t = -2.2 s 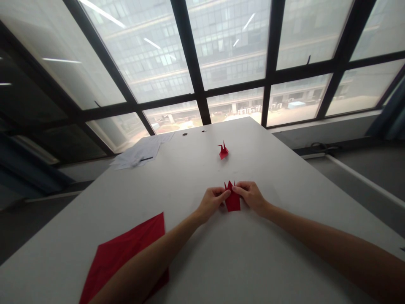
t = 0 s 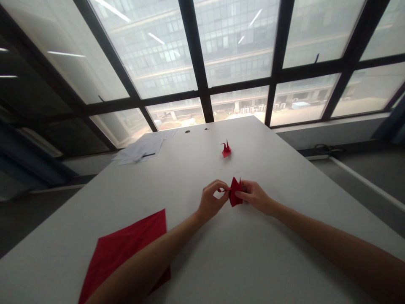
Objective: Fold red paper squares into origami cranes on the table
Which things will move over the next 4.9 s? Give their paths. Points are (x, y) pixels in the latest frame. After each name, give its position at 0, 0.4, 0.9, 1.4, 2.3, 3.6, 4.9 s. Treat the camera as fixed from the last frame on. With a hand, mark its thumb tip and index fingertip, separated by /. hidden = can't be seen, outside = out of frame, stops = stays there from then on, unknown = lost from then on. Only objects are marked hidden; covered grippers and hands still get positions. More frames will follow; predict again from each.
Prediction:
red origami crane: (235, 193) (235, 193) (236, 192) (236, 193) (232, 188) (232, 182) (231, 186)
right hand: (235, 193)/(233, 191) (234, 193)/(233, 190) (236, 192)/(237, 192) (235, 193)/(237, 194) (236, 187)/(234, 190) (237, 187)/(238, 186) (235, 189)/(237, 180)

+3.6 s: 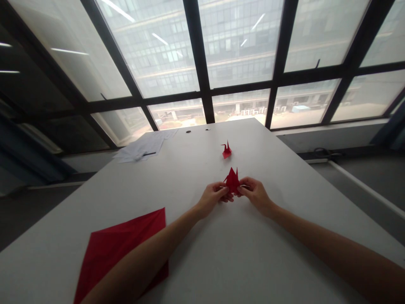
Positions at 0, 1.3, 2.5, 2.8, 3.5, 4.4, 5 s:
left hand: (230, 187)/(231, 189) (232, 191)/(225, 186) (232, 190)/(229, 191) (232, 190)/(233, 190) (230, 187)/(231, 191) (233, 189)/(234, 190) (236, 192)/(234, 198)

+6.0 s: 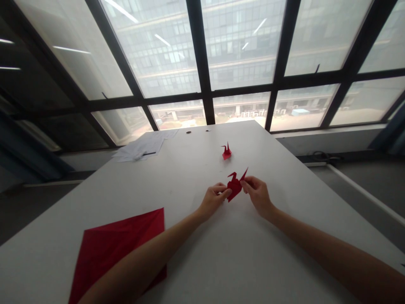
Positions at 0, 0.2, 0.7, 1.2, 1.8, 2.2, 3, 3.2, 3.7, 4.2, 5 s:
red origami crane: (235, 186) (235, 187) (240, 178) (239, 152) stops
red paper square: (119, 251) (119, 251) (119, 251) (119, 251) (119, 251) (119, 251) (184, 226) (214, 214) (242, 216) (238, 215) (237, 208)
left hand: (232, 188)/(234, 191) (231, 189)/(229, 176) (224, 189)/(222, 174) (222, 188)/(222, 178) (221, 187)/(220, 177) (227, 183)/(229, 179) (187, 196)/(194, 194) (192, 206)/(200, 200) (235, 229)/(238, 200) unknown
right hand: (241, 181)/(240, 183) (241, 181)/(242, 182) (245, 174)/(244, 172) (240, 149)/(243, 150) (254, 151)/(254, 149) (253, 169)/(252, 169) (216, 257)/(204, 236) (249, 250)/(234, 230) (243, 218)/(235, 198) (245, 220)/(239, 196) (249, 207)/(242, 204)

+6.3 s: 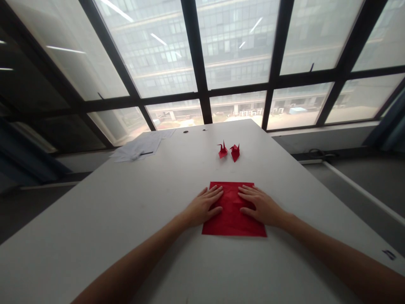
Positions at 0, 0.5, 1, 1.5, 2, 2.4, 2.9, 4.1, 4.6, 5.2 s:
red paper square: (233, 207) (233, 205) (235, 204) (232, 203) (233, 202) (232, 200) (233, 198) (232, 203) stops
left hand: (222, 210)/(226, 190) (222, 210)/(226, 191) (220, 204)/(226, 196) (218, 203)/(224, 194) (218, 203)/(223, 196) (217, 200)/(223, 197) (217, 198)/(220, 198) (219, 204)/(224, 195) (221, 207)/(223, 189) (219, 203)/(222, 190)
right hand: (241, 211)/(236, 192) (242, 203)/(236, 197) (246, 198)/(239, 198) (247, 199)/(241, 198) (248, 196)/(245, 198) (249, 194)/(245, 195) (250, 191)/(247, 195) (240, 208)/(237, 194) (242, 207)/(238, 191) (242, 207)/(239, 192)

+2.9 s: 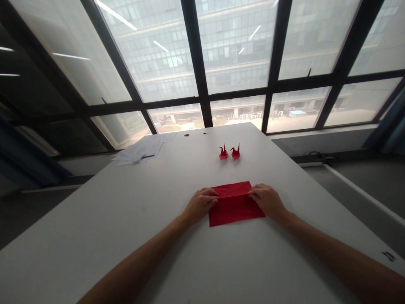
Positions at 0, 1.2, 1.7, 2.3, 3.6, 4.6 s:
left hand: (218, 200)/(221, 200) (220, 206)/(225, 197) (222, 210)/(224, 192) (220, 206)/(223, 192) (218, 200)/(219, 200) (217, 198)/(219, 200)
right hand: (251, 194)/(248, 197) (241, 210)/(237, 196) (243, 209)/(239, 194) (243, 209)/(240, 194) (249, 192)/(245, 193) (248, 190)/(254, 171)

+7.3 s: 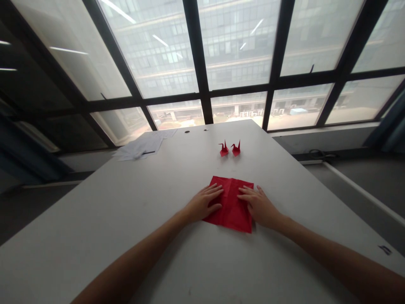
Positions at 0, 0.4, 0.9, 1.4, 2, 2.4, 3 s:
red paper square: (230, 202) (231, 203) (230, 201) (233, 201) (235, 214) (236, 216) (230, 211)
left hand: (221, 205)/(226, 188) (220, 201)/(225, 197) (218, 197)/(220, 198) (222, 198)/(224, 197) (224, 205)/(223, 206) (230, 204)/(226, 205) (231, 203)/(230, 207)
right hand: (249, 202)/(236, 197) (241, 204)/(236, 193) (245, 200)/(239, 198) (245, 193)/(240, 195) (242, 197)/(239, 196) (238, 201)/(240, 203) (235, 204)/(232, 199)

